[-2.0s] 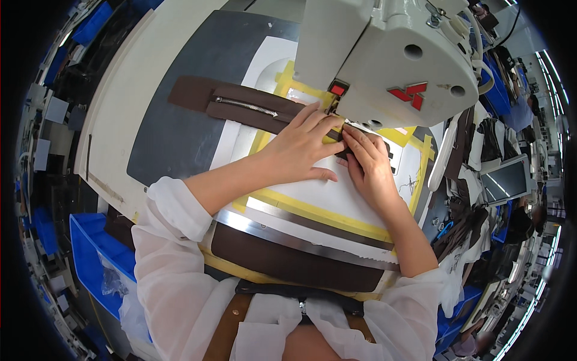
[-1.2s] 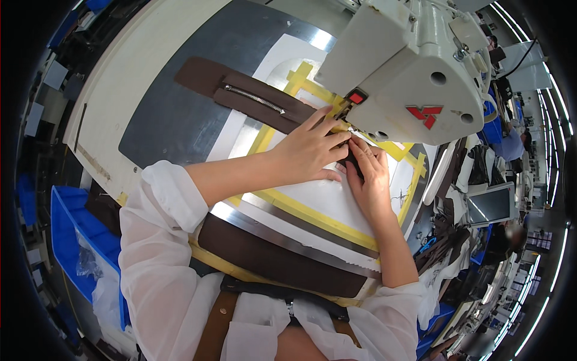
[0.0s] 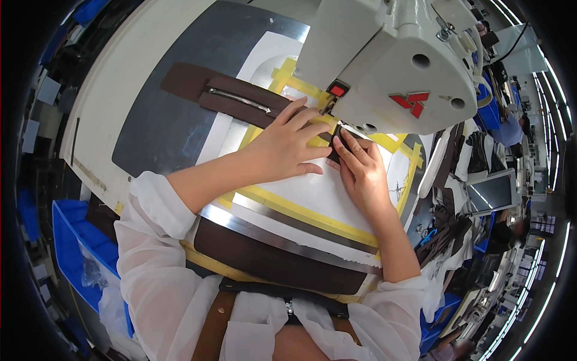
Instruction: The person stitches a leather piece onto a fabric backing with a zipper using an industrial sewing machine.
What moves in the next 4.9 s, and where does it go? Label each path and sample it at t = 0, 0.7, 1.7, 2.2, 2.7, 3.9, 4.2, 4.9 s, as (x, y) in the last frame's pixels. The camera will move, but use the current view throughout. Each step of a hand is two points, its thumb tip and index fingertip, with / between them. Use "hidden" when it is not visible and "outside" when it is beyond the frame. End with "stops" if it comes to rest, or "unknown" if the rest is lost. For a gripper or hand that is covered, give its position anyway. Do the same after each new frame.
left hand: (316, 174)/(326, 152) (318, 179)/(323, 155) (320, 180)/(332, 154) (318, 175)/(323, 156) (320, 173)/(331, 150) (326, 183)/(330, 151) stops
right hand: (342, 160)/(337, 139) (345, 163)/(338, 144) (345, 158)/(336, 136) (339, 161)/(334, 143) (350, 162)/(335, 148) (358, 158)/(342, 129) (356, 156)/(343, 128) (354, 158)/(340, 135)

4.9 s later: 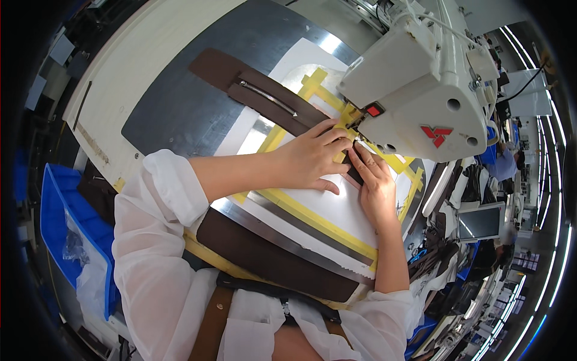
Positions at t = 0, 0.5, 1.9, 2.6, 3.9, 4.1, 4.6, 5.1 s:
brown fabric strip with zipper: (290, 111) (289, 112) (286, 110) (288, 111) (288, 111) (289, 109) (294, 100) (300, 91)
small brown leather piece: (363, 164) (361, 166) (358, 166) (359, 165) (358, 165) (358, 164) (362, 157) (366, 150)
left hand: (335, 194)/(343, 169) (331, 190)/(344, 161) (330, 192)/(344, 158) (328, 190)/(340, 166) (328, 187)/(337, 167) (328, 186)/(338, 166) (327, 174)/(346, 153) (330, 168)/(349, 151)
right hand: (362, 172)/(353, 149) (365, 175)/(354, 154) (366, 174)/(357, 153) (362, 173)/(349, 153) (366, 177)/(351, 159) (368, 175)/(353, 158) (370, 168)/(357, 149) (378, 163)/(362, 141)

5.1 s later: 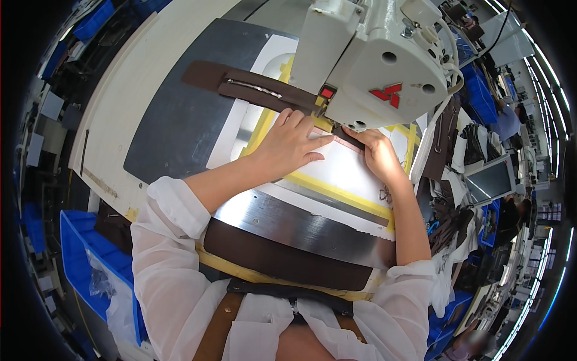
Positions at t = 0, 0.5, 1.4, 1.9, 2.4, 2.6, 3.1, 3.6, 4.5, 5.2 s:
brown fabric strip with zipper: (275, 95) (276, 91) (279, 105) stops
small brown leather piece: (352, 134) (352, 133) (363, 142) (362, 143) (358, 140) stops
left hand: (319, 158)/(333, 138) (318, 163)/(326, 144) (327, 188)/(338, 153) (350, 193)/(358, 150) (365, 182)/(364, 137) (345, 157)/(356, 119) (341, 168)/(352, 138) (363, 183)/(363, 135) (361, 179)/(360, 136) (361, 182)/(357, 134)
right hand: (367, 144)/(345, 126) (368, 143)/(353, 133) (365, 157)/(346, 140) (391, 126)/(391, 104) (387, 129)/(383, 108) (365, 146)/(362, 121) (336, 167)/(357, 129) (386, 126)/(395, 104) (361, 138)/(375, 144) (370, 143)/(377, 141)

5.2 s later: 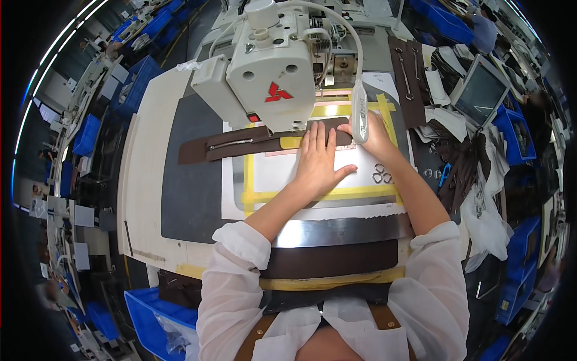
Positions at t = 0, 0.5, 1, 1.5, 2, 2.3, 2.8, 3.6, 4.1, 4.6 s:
brown fabric strip with zipper: (252, 141) (256, 140) (263, 137) (265, 133) (266, 134) (269, 132) (270, 130) (258, 136) stops
small metal ring: (380, 168) (380, 168) (380, 168) (380, 168) (380, 168) (380, 168) hidden hidden (374, 169) (314, 157)
left hand: (354, 167)/(330, 128) (356, 166)/(334, 130) (359, 176)/(342, 149) (352, 169)/(334, 140) (355, 169)/(340, 140) (357, 168)/(342, 139) (355, 167)/(337, 141) (342, 167)/(323, 139) (339, 164)/(320, 139) (314, 157)/(312, 146)
right hand: (344, 129)/(351, 124) (321, 140)/(313, 126) (323, 143)/(316, 127) (353, 134)/(341, 128) (368, 143)/(354, 140) (354, 100)/(348, 91) (357, 143)/(348, 133) (363, 146)/(354, 137) (374, 166)/(377, 163) (323, 154)/(323, 149)

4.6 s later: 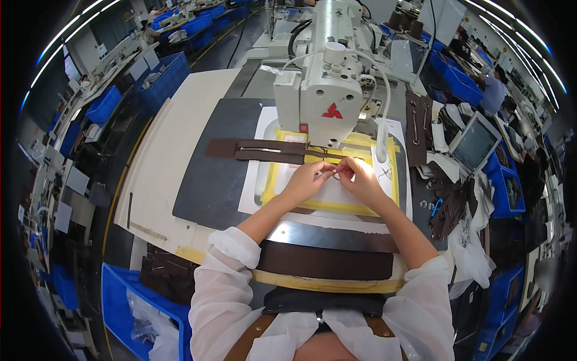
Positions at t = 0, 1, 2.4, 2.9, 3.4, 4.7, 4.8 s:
small metal ring: (335, 172) (283, 143) hidden hidden hidden hidden hidden
left hand: (332, 175)/(331, 166) (281, 139)/(282, 140) (319, 153)/(313, 149) (317, 155)/(313, 149) (315, 159)/(316, 156) (310, 177)/(318, 161) (310, 178)/(319, 162)
right hand: (340, 174)/(341, 170) (288, 180)/(294, 146) (344, 178)/(343, 160) (338, 165)/(333, 150) (347, 162)/(337, 155) (341, 167)/(333, 157) unknown

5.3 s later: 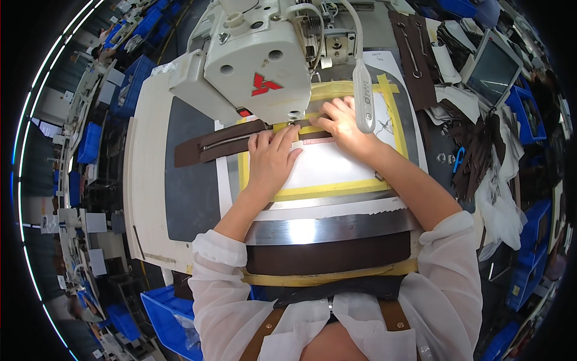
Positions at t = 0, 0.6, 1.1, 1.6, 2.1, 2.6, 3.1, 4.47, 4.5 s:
brown fabric strip with zipper: (248, 136) (255, 134) (256, 135) (258, 134) (261, 136) stops
left hand: (298, 152)/(299, 127) (312, 148)/(304, 124) (312, 145)/(304, 123) (312, 147)/(304, 124) (310, 152)/(304, 128) (313, 153)/(303, 128) (311, 158)/(304, 131) (316, 164)/(310, 132) (317, 163)/(311, 132)
right hand: (328, 129)/(314, 121) (334, 116)/(330, 109) (340, 113)/(339, 100) (342, 113)/(343, 105) (342, 118)/(347, 107) (363, 122)/(358, 118) (360, 129)/(347, 122) (352, 129)/(351, 128) (353, 129)/(350, 127)

